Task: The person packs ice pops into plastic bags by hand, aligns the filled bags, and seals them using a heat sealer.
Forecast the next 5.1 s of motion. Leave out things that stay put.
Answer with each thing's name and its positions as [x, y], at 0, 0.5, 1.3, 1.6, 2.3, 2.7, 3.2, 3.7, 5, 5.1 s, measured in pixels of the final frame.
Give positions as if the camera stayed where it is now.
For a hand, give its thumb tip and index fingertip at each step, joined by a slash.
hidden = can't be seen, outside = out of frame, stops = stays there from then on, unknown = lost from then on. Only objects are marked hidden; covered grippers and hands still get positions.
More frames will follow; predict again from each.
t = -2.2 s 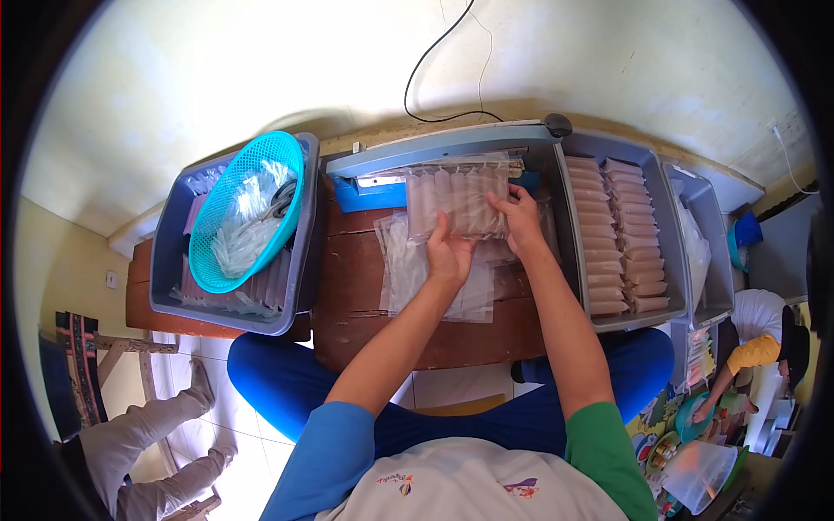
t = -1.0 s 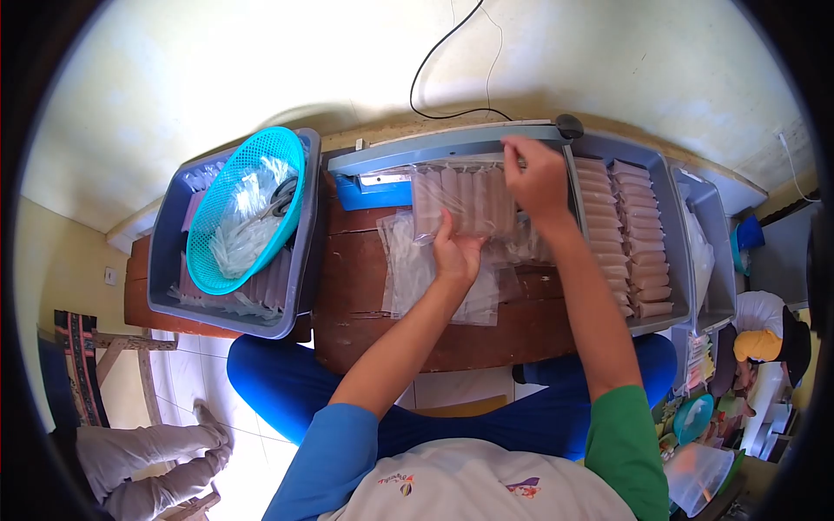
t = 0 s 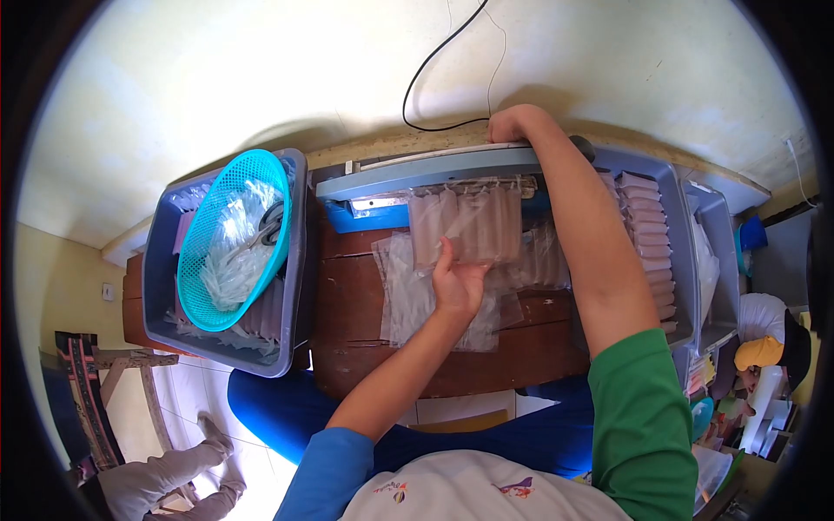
right hand: [500, 150]/[497, 152] [444, 154]/[441, 158] [442, 109]/[446, 104] [550, 150]/[552, 121] [568, 179]/[572, 145] [566, 188]/[570, 150] stops

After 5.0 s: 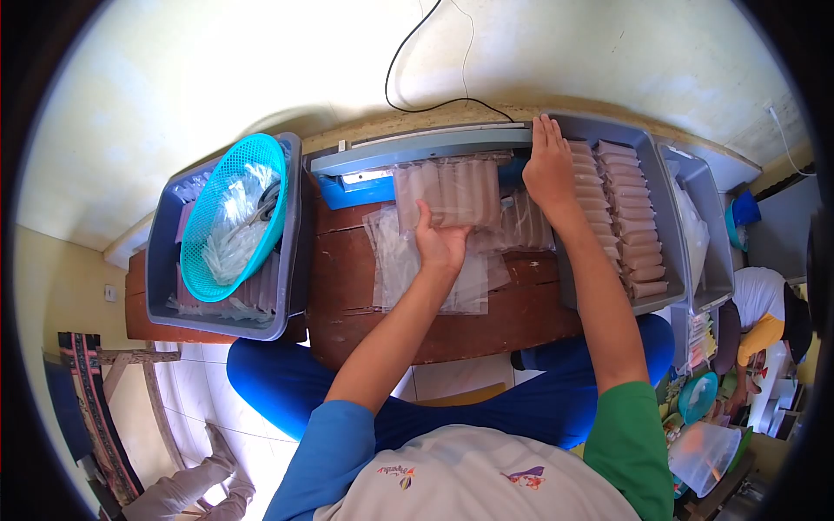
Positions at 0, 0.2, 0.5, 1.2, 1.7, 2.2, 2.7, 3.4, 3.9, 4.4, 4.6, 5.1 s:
clear bag filled with ice pops: hidden [447, 194] [447, 194] [447, 194] [447, 193] [446, 192] [447, 192] [447, 193] [450, 210] [454, 224] [452, 224] [447, 233]
right hand: [539, 148]/[539, 118] [540, 149]/[539, 118] [541, 149]/[540, 118] [537, 147]/[539, 118] [539, 150]/[540, 119] [538, 150]/[540, 114] [499, 175]/[515, 164] [470, 189]/[477, 171] [480, 222]/[487, 187] [492, 233]/[491, 201] [487, 239]/[484, 213] [478, 249]/[479, 227]

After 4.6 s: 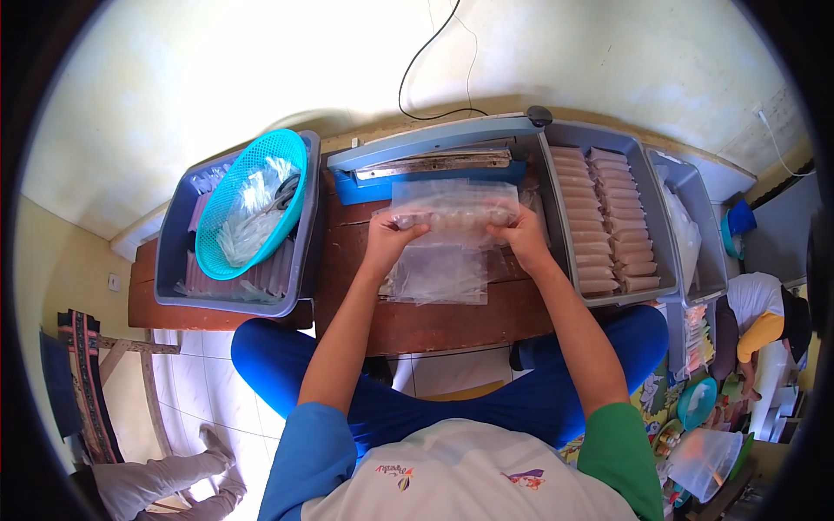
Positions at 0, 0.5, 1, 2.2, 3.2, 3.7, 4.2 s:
clear bag filled with ice pops: [455, 215] [450, 223] [460, 216] [499, 213] stops
left hand: [426, 227]/[426, 212] [426, 239]/[420, 212] [436, 209]/[426, 189] [475, 230]/[458, 198] [488, 208]/[483, 183] [483, 213]/[482, 189] [476, 234]/[469, 210]
right hand: [486, 230]/[484, 206] [478, 240]/[479, 219] [496, 210]/[504, 200] [521, 218]/[523, 200] [502, 208]/[508, 187] [502, 208]/[510, 186] [510, 221]/[520, 199]

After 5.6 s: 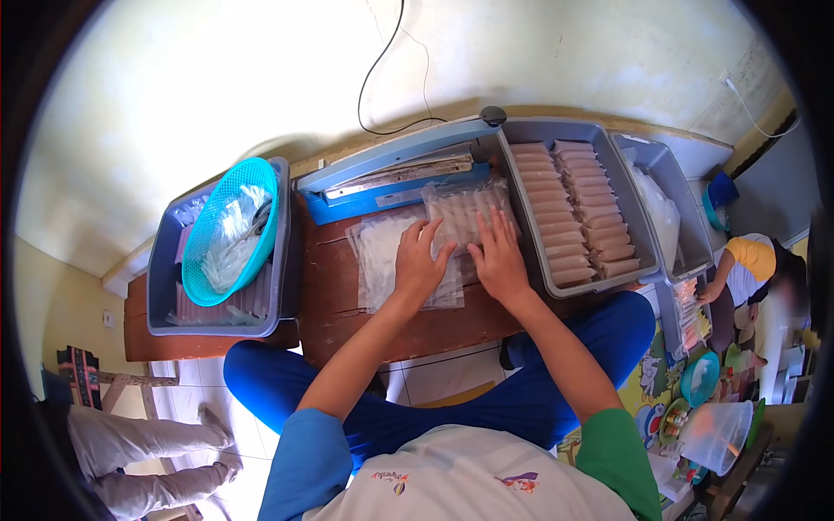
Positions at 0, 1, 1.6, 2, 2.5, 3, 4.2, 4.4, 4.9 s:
left hand: [451, 244]/[438, 219] [531, 254]/[532, 245] [413, 278]/[410, 267] [393, 306]/[396, 291] [392, 295]/[391, 291] [376, 256]/[372, 256] [349, 244]/[341, 225] [374, 273]/[370, 251] [387, 289]/[385, 259]
right hand: [472, 246]/[481, 215] [558, 241]/[557, 236] [446, 272]/[443, 267] [429, 286]/[424, 282] [429, 287]/[427, 282] [419, 258]/[418, 253] [435, 258]/[432, 238] [431, 264]/[426, 255] [426, 264]/[423, 257]

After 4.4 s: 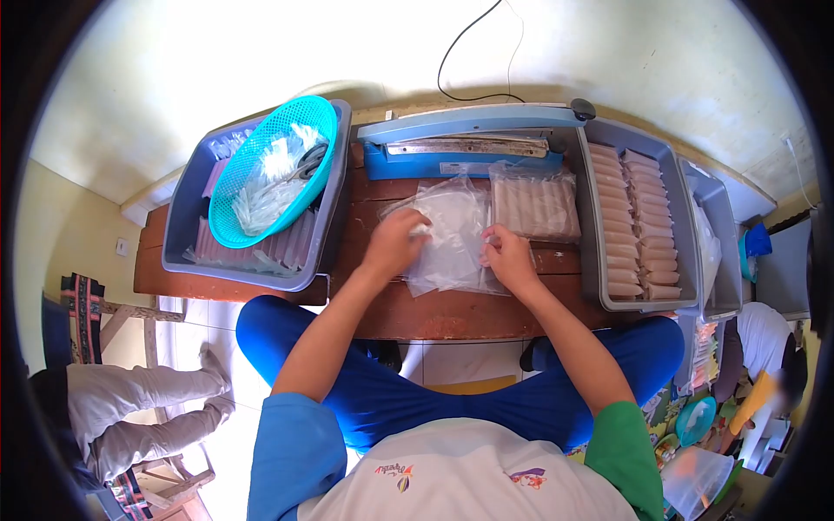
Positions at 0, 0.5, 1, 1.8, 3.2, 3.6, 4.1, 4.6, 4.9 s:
single brown ice pop: hidden hidden hidden [625, 285] [595, 240] [505, 245] [486, 253] stops
left hand: [427, 243]/[428, 219] [436, 262]/[439, 230] [522, 242]/[520, 225] [607, 289]/[606, 280] [585, 273]/[579, 254] [494, 274]/[490, 257] [431, 284]/[433, 270] [427, 266]/[427, 263] [427, 256]/[424, 253]
right hand: [487, 245]/[484, 234] [483, 245]/[480, 236] [563, 248]/[562, 232] [634, 284]/[639, 279] [591, 257]/[589, 233] [501, 260]/[501, 242] [486, 257]/[484, 251] [488, 262]/[486, 257] [480, 261]/[488, 250]

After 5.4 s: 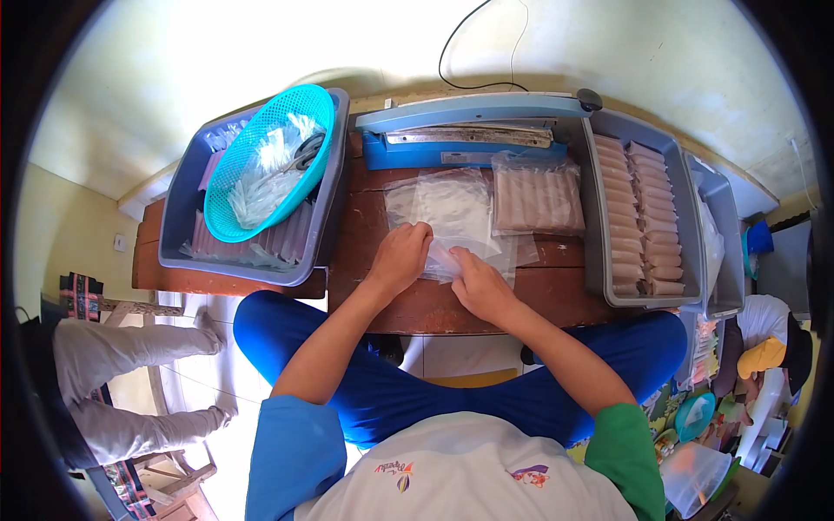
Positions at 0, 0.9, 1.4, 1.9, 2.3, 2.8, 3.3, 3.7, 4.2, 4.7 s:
single brown ice pop: [447, 259] [430, 253] [429, 248] [417, 234] [407, 224] [396, 211] [391, 209] stops
left hand: [429, 239]/[427, 235] [425, 245]/[422, 238] [417, 255]/[424, 239] [415, 253]/[422, 238] [406, 250]/[411, 228] [410, 248]/[415, 235] [405, 249]/[413, 227] [404, 249]/[411, 227] [407, 248]/[414, 225] [431, 256]/[434, 232]
right hand: [458, 277]/[456, 252] [433, 266]/[431, 248] [428, 261]/[425, 241] [418, 251]/[414, 228] [414, 250]/[413, 226] [411, 244]/[406, 213] [404, 239]/[399, 201] [400, 238]/[397, 194] [414, 243]/[413, 206] [446, 270]/[447, 255]

